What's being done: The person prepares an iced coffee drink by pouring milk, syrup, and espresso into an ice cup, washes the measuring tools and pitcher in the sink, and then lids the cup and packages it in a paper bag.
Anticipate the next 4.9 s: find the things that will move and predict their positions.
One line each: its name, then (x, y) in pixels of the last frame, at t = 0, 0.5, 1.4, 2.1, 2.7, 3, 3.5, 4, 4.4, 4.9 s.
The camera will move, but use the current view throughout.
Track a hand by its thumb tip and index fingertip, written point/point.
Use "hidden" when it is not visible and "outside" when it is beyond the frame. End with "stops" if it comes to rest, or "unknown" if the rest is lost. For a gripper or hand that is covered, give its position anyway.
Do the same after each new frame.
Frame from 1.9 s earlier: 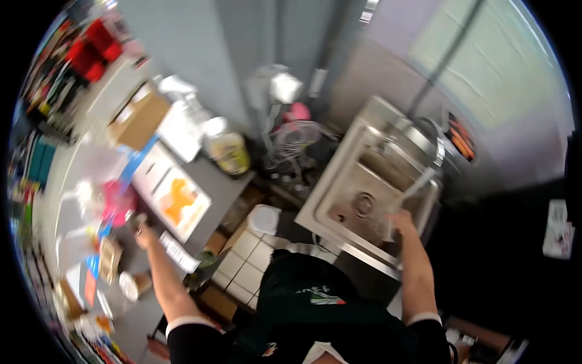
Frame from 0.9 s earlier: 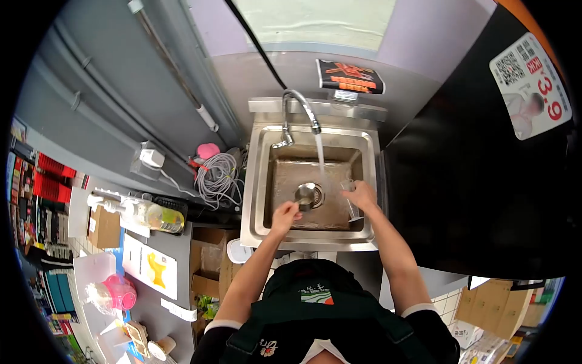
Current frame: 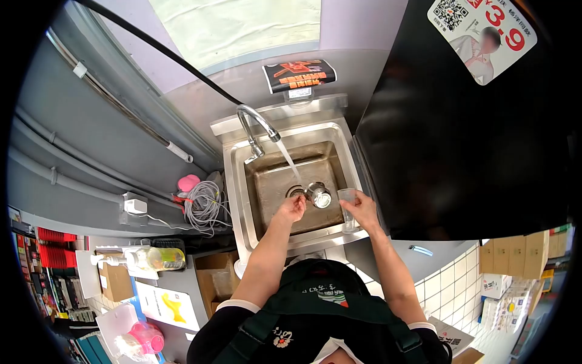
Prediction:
small steel pitcher: (318, 195) (308, 184) (269, 196) (265, 180) (272, 168) (257, 182) (344, 259) (479, 271) (501, 228) (498, 226)
clear plastic measuring cup: (348, 207) (339, 224) (305, 188) (323, 192) (322, 181) (343, 223) (476, 265) (504, 224) (517, 227) (537, 180)
left hand: (297, 193)/(300, 195) (303, 189)/(302, 196) (266, 180)/(266, 185) (262, 157)/(261, 163) (257, 152)/(256, 153) (262, 165)/(252, 147) (334, 248)/(332, 236) (474, 274)/(476, 267) (497, 236)/(498, 232) (496, 234)/(492, 230)
right hand: (341, 203)/(350, 194) (332, 219)/(342, 207) (312, 195)/(313, 186) (328, 201)/(329, 193) (329, 203)/(333, 182) (350, 234)/(355, 228) (470, 270)/(477, 263) (498, 228)/(505, 226) (514, 229)/(518, 227) (535, 185)/(539, 181)

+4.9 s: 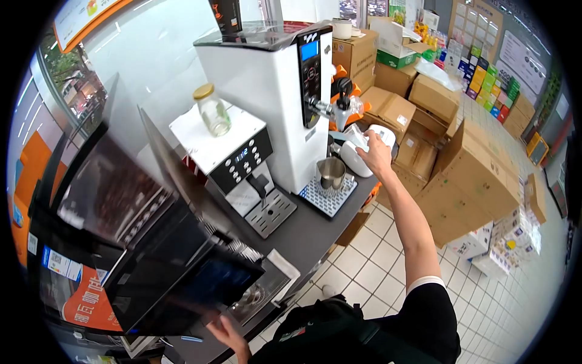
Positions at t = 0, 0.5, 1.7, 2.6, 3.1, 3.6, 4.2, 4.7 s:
clear plastic measuring cup: (356, 139) (323, 139) hidden hidden hidden hidden hidden hidden
left hand: (222, 317)/(217, 314) (240, 340)/(233, 342) outside unknown
right hand: (357, 151)/(364, 136) (331, 139)/(328, 129) outside outside unknown

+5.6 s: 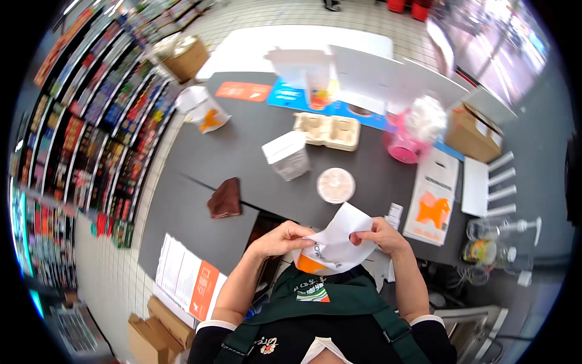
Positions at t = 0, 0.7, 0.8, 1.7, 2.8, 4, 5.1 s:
white takeaway bag with orange logo: (335, 244) (256, 238) (255, 233) (277, 216) (304, 223) (319, 208) (325, 200)
left hand: (312, 244)/(320, 242) (254, 229)/(255, 232) (245, 225)/(247, 228) (272, 228)/(264, 224) (294, 224)/(294, 220) (305, 209)/(312, 204) (323, 201)/(323, 183)
right hand: (355, 237)/(351, 235) (250, 240)/(259, 234) (256, 236)/(265, 233) (305, 207)/(311, 203) (322, 226)/(325, 221) (328, 203)/(330, 166) (334, 215)/(332, 181)

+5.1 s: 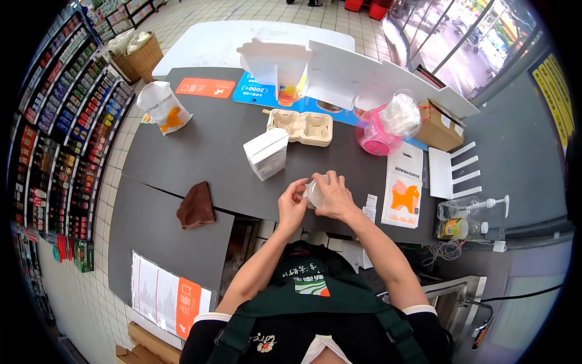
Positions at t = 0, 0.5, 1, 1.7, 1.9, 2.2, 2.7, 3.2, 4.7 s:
white takeaway bag with orange logo: (308, 197) (310, 192) (322, 192) (325, 190) (320, 191) (318, 193) (327, 196) (322, 194) (333, 190)
lidded cup of iced coffee: (316, 193) (316, 191) (325, 192) (324, 189) (322, 192) (323, 192) (321, 191) (320, 190) (333, 187)
left hand: (306, 198)/(305, 181) (309, 176)/(310, 178) (318, 170)/(318, 170) (323, 171)/(325, 169) (302, 179)/(303, 176) (301, 185)/(302, 187) (334, 184)/(332, 181) (308, 197)/(305, 197) (305, 177)/(300, 178)
right hand: (320, 211)/(315, 177) (311, 217)/(312, 172) (305, 222)/(315, 183) (306, 221)/(315, 184) (307, 221)/(315, 184) (307, 221)/(316, 184) (309, 217)/(316, 190) (313, 216)/(317, 190) (358, 184)/(357, 181)

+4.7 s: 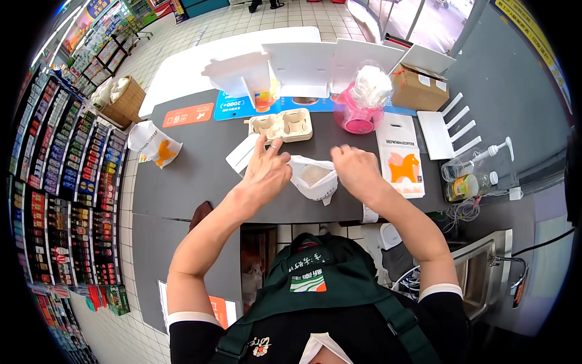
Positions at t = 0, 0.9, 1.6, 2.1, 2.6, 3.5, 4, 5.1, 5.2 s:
white takeaway bag with orange logo: (314, 178) (321, 181) (320, 172) (327, 171) (335, 168) (326, 157) (331, 152) stops
left hand: (283, 174)/(280, 175) (301, 155)/(304, 153) (304, 149)/(301, 142) (311, 170)/(314, 155) (312, 164)/(315, 151) (301, 142)/(295, 145) (273, 176)/(269, 178) (258, 297)/(254, 297) (257, 298)/(254, 299)
right hand: (338, 167)/(337, 164) (321, 190)/(315, 172) (326, 178)/(319, 163) (323, 178)/(321, 173) (340, 167)/(349, 163) (363, 138)/(363, 148) (383, 86)/(390, 84) (371, 252)/(366, 256) (356, 261)/(353, 266)

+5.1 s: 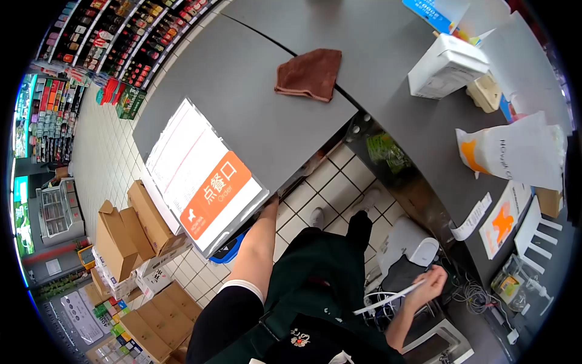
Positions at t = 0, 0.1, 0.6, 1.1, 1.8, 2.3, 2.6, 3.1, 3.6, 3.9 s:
paper-wrapped straw: (391, 298) (375, 296) (359, 284) (357, 278) (395, 315) (482, 322) (510, 305) (525, 212) (531, 185) (536, 197)
white paper napkin: hidden hidden hidden hidden (317, 242) (490, 252) (519, 242) (526, 213) (497, 209) (522, 199)
left hand: (275, 195)/(270, 192) (272, 196)/(267, 193) (268, 195)/(265, 194) (267, 198)/(263, 199) (294, 232)/(321, 209) (475, 274)/(528, 186) (509, 227)/(509, 208) (522, 214)/(520, 179) (485, 178)/(497, 152) (497, 179)/(497, 170)
right hand: (444, 269)/(435, 267) (421, 262)/(413, 263) (396, 255)/(389, 258) (393, 247)/(385, 250) (409, 247)/(409, 240) (493, 255)/(488, 228) (546, 214)/(543, 201) (567, 160)/(560, 144) (515, 198)/(520, 186) (541, 235)/(552, 199)

